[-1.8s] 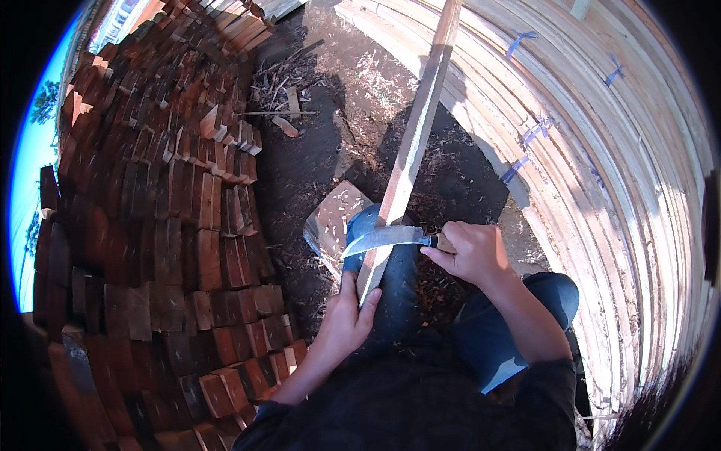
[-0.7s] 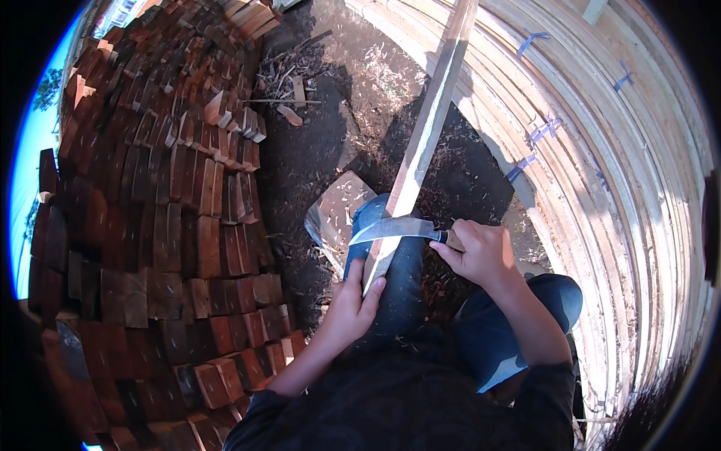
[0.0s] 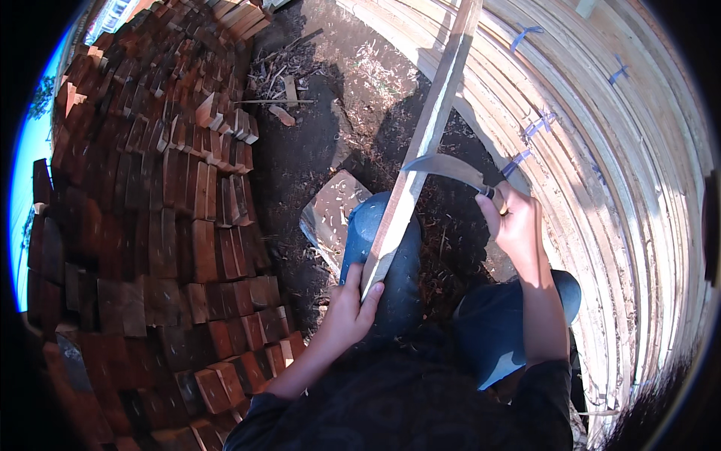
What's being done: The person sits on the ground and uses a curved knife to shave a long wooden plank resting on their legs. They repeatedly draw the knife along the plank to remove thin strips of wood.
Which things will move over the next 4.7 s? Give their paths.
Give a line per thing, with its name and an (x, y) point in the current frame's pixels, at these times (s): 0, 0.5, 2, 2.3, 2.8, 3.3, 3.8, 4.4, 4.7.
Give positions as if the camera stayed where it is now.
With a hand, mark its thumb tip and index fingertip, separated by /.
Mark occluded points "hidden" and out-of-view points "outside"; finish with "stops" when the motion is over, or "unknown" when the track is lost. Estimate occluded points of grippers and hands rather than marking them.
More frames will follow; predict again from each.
long wooden plank: (421, 149) (418, 148) (410, 156) (425, 151) (442, 145) (429, 143) stops
curved knife: (456, 169) (422, 191) (406, 221) (407, 229) (450, 214) (439, 236) (443, 229) (433, 215) (519, 142)
left hand: (379, 285)/(369, 271) (379, 284)/(370, 277) (378, 281)/(367, 276) (387, 285)/(370, 274) (389, 288)/(371, 284) (394, 280)/(378, 274) stops
right hand: (483, 193)/(503, 200) (449, 213)/(477, 215) (428, 237)/(459, 232) (433, 245)/(455, 229) (463, 245)/(484, 225) (456, 264)/(471, 254) (454, 253)/(473, 248) (449, 237)/(471, 234) (518, 174)/(523, 198)

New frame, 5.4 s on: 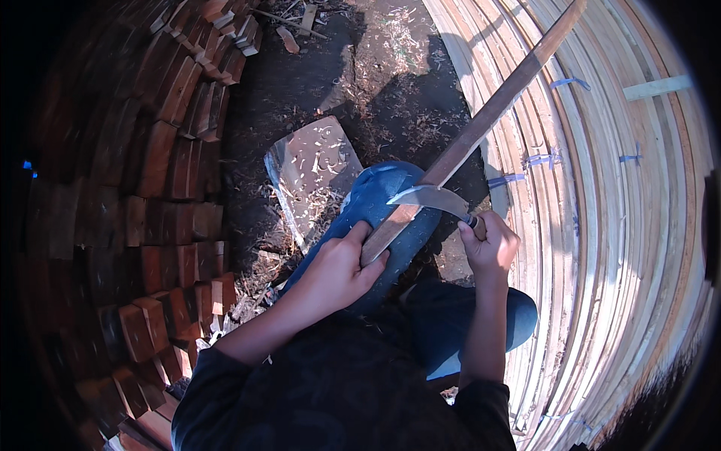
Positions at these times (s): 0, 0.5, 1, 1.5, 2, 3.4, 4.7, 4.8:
long wooden plank: (473, 133) (476, 129) (475, 130) (475, 129) (484, 132) (440, 149) (438, 135) (436, 144)
curved knife: (444, 201) (433, 205) (481, 157) (490, 143) (510, 143) (394, 212) (402, 207) (477, 140)
left hand: (384, 255)/(370, 243) (383, 255)/(369, 243) (381, 256)/(368, 242) (379, 255)/(363, 244) (379, 256)/(366, 239) (365, 271)/(354, 275) (364, 258)/(355, 273) (367, 256)/(357, 271)
right hand: (463, 217)/(480, 218) (455, 221)/(475, 226) (476, 193)/(494, 207) (499, 179)/(507, 196) (514, 170)/(522, 189) (418, 233)/(447, 236) (439, 205)/(470, 213) (467, 184)/(494, 196)

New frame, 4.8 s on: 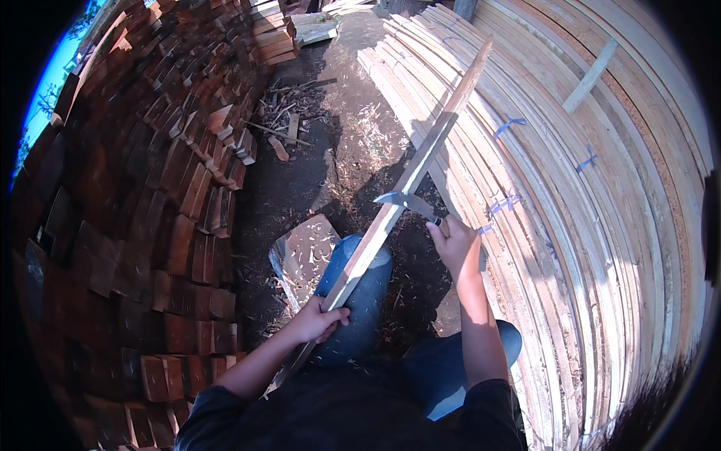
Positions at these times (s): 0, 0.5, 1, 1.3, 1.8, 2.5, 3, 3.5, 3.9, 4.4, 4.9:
long wooden plank: (388, 216) (389, 212) (382, 225) (380, 231) (383, 232) (398, 230) (402, 242) stops
curved knife: (416, 205) (466, 178) (435, 193) (392, 227) (440, 228) (410, 245) (439, 233) (445, 233) (441, 236) (471, 225) (471, 204)
right hand: (416, 240)/(441, 244) (478, 197)/(485, 212) (436, 216)/(447, 216) (414, 254)/(421, 243) (434, 266)/(447, 251) (441, 282)/(443, 262) (456, 279)/(461, 264) (460, 278)/(468, 261) (461, 280)/(469, 264) (468, 279)/(476, 263) (478, 257)/(484, 241)

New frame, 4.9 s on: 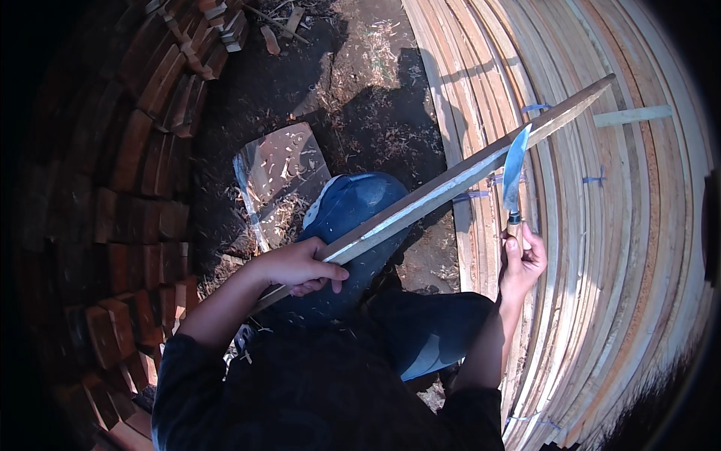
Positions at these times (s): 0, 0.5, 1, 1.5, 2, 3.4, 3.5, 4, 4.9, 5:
long wooden plank: (428, 196) (425, 201) (424, 201) (456, 162) (454, 165) (448, 164) stops
curved knife: (513, 186) (499, 187) (391, 239) (402, 247) (399, 232) (438, 190) (436, 188) (428, 186) (444, 176) (487, 153)
left hand: (348, 279)/(332, 292) (348, 280)/(333, 293) (347, 278)/(339, 291) (352, 273)/(341, 280) (351, 273)/(334, 265) stops
right hand: (501, 244)/(511, 230) (486, 249)/(498, 233) (417, 283)/(427, 258) (399, 304)/(406, 270) (396, 271)/(405, 262) (436, 218)/(449, 227) (446, 210)/(457, 221) (433, 214)/(454, 225) (453, 196)/(467, 207) (481, 185)/(488, 199)

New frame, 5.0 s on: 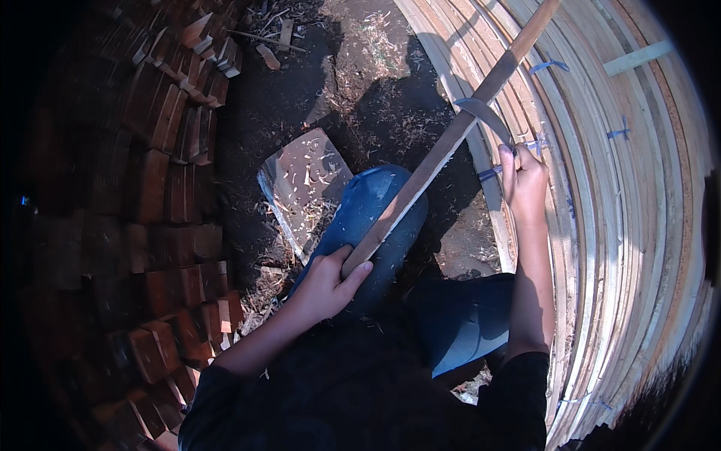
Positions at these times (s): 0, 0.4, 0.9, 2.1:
long wooden plank: (453, 135) (450, 140) (459, 139) (482, 150)
curved knife: (491, 121) (486, 127) (453, 188) (412, 244)
right hand: (492, 156)/(503, 170) (494, 152)/(501, 162) (448, 206)/(452, 216) (429, 263)/(448, 265)

